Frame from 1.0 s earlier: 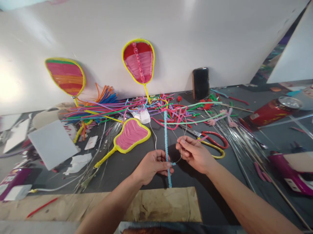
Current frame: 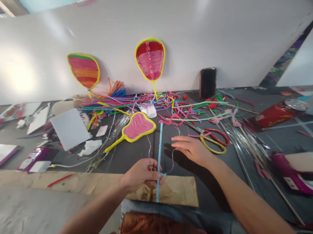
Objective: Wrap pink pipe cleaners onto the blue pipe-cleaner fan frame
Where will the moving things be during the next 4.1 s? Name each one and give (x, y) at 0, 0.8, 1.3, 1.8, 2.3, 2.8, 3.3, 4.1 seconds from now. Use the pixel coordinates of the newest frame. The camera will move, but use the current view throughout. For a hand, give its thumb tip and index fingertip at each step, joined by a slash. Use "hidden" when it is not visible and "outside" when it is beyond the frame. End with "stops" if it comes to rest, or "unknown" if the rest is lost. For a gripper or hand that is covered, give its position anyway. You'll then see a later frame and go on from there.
blue pipe-cleaner and wire fan frame: (160, 156) (165, 155) (164, 146) (164, 156) (164, 160) (165, 159) (166, 157) (167, 161)
pink pipe cleaner: (171, 122) (176, 119) (173, 116) (168, 118) (168, 117) (168, 117) (169, 115) (165, 122)
left hand: (164, 175)/(160, 172) (170, 174)/(165, 171) (174, 162)/(167, 159) (156, 157)/(149, 166) (171, 137)/(174, 142) (170, 139)/(172, 145) (173, 133)/(180, 137) (149, 147)/(161, 145)
right hand: (178, 148)/(170, 147) (178, 147)/(174, 149) (179, 139)/(176, 136) (171, 150)/(169, 152) (170, 151)/(167, 155) (171, 154)/(169, 159) (174, 153)/(172, 154) (180, 142)/(175, 140)

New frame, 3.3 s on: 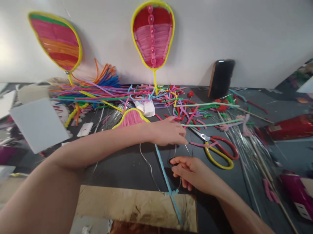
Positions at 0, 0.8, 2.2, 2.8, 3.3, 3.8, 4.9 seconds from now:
blue pipe-cleaner and wire fan frame: (164, 172) (165, 177) (160, 163) (165, 178) (166, 175) (160, 184) (156, 181)
pink pipe cleaner: (170, 118) (165, 127) (161, 129) (162, 131) (164, 130) (168, 133) (181, 126)
left hand: (173, 140)/(181, 147) (143, 158)/(159, 155) (152, 162)/(150, 163) (157, 196)/(161, 175) (136, 189)/(142, 182) (177, 230)/(170, 191) (159, 213)/(164, 190)
right hand: (173, 167)/(170, 165) (183, 155)/(176, 150) (156, 174)/(159, 178) (181, 190)/(177, 180) (184, 207)/(184, 211) (173, 228)/(172, 230) (231, 122)/(232, 103)

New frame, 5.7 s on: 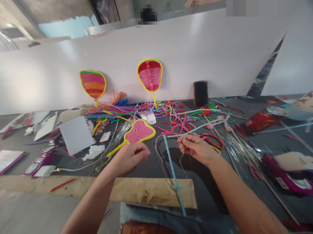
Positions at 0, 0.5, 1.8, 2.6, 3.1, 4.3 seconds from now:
blue pipe-cleaner and wire fan frame: (173, 171) (173, 170) (178, 171) (179, 173) (177, 177) (181, 171)
pink pipe cleaner: (176, 127) (183, 126) (186, 130) stops
left hand: (149, 152)/(149, 158) (175, 133)/(173, 139) (179, 136)/(179, 139) (179, 138)/(179, 138) (178, 145)/(179, 145) (170, 136)/(169, 140)
right hand: (182, 140)/(179, 142) (185, 139)/(180, 143) (185, 134)/(182, 142) (185, 135)/(183, 143) (181, 139)/(183, 145) (185, 137)/(185, 141)

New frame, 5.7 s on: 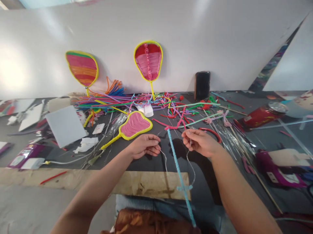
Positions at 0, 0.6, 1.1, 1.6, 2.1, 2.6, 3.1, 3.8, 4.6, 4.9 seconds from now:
blue pipe-cleaner and wire fan frame: (178, 169) (163, 149) (158, 141) (159, 140) (172, 160) (162, 176) (162, 177) (169, 174) (165, 161) (166, 164)
pink pipe cleaner: (180, 121) (181, 118) (168, 106) (166, 106) (186, 120) (177, 128) (176, 128) (183, 132) (181, 119) (183, 122)
left hand: (161, 143)/(160, 142) (160, 153)/(163, 133) (160, 142)/(156, 127) (161, 143)/(154, 126) (169, 156)/(167, 137) (158, 136)/(164, 138) (160, 139)/(163, 141) (157, 143)/(157, 135) (162, 152)/(164, 144) (161, 160)/(167, 149)
right hand: (186, 132)/(183, 137) (185, 126)/(182, 128) (175, 136)/(171, 137) (180, 130)/(176, 129) (187, 125)/(186, 130) (181, 132)/(177, 134) (172, 143)/(172, 147) (175, 135)/(175, 139) (193, 123)/(190, 120) (185, 129)/(181, 130)

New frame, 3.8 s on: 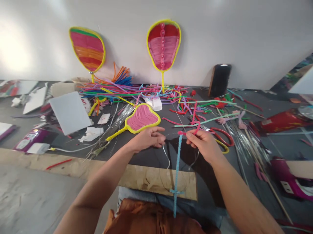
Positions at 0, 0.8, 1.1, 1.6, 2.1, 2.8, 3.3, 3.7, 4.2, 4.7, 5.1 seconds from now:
blue pipe-cleaner and wire fan frame: (177, 172) (174, 159) (175, 163) (168, 169) (161, 159) (151, 161) (148, 166) (169, 152) (170, 149) (172, 150) (173, 152)
pink pipe cleaner: (196, 131) (196, 116) (198, 119) (190, 130) (181, 130) (164, 143) (166, 155) (176, 129) (169, 123) (171, 124) (171, 126)
left hand: (166, 140)/(165, 131) (173, 150)/(173, 141) (172, 158)/(176, 146) (178, 132)/(175, 135) (169, 125)/(169, 126) (161, 124)/(162, 128) (164, 129)/(163, 131) (164, 114)/(161, 115) (165, 114)/(164, 117) (164, 116)/(169, 117) (168, 117)/(169, 118)
right hand: (186, 133)/(185, 136) (210, 122)/(205, 118) (199, 127)/(195, 128) (181, 126)/(176, 127) (173, 120)/(171, 123) (169, 134)/(167, 137) (182, 123)/(180, 123) (187, 121)/(185, 116) (170, 126)/(171, 124) (171, 129)/(174, 129) (173, 126)/(175, 125)

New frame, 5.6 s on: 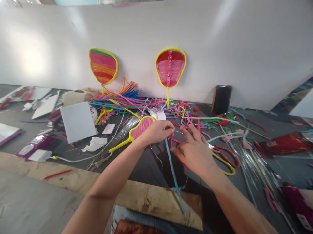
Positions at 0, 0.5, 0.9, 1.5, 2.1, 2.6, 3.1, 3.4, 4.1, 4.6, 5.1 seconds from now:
blue pipe-cleaner and wire fan frame: (174, 172) (171, 175) (181, 175) (184, 185) (183, 169) (176, 169) (169, 167) (167, 168) (176, 177) (172, 177) (179, 181)
pink pipe cleaner: (172, 141) (173, 141) (185, 131) (193, 130) (182, 137) (179, 151) (173, 143) (171, 145) (172, 143) (183, 142) (194, 132)
left hand: (172, 131)/(174, 134) (172, 129)/(175, 132) (172, 134)/(177, 137) (180, 142)/(181, 148) (177, 133)/(176, 138) (175, 130)/(175, 132) (170, 126)/(171, 130) (170, 126)/(172, 130) (172, 131)/(176, 131) (172, 133)/(178, 133) (177, 138)/(180, 142)
right hand: (172, 147)/(180, 149) (177, 144)/(175, 146) (192, 131)/(188, 131) (200, 125)/(196, 127) (184, 141)/(188, 149) (182, 142)/(178, 145) (169, 154)/(177, 152) (168, 156)/(174, 156) (178, 146)/(176, 147) (191, 142)/(185, 141) (204, 128)/(199, 128)

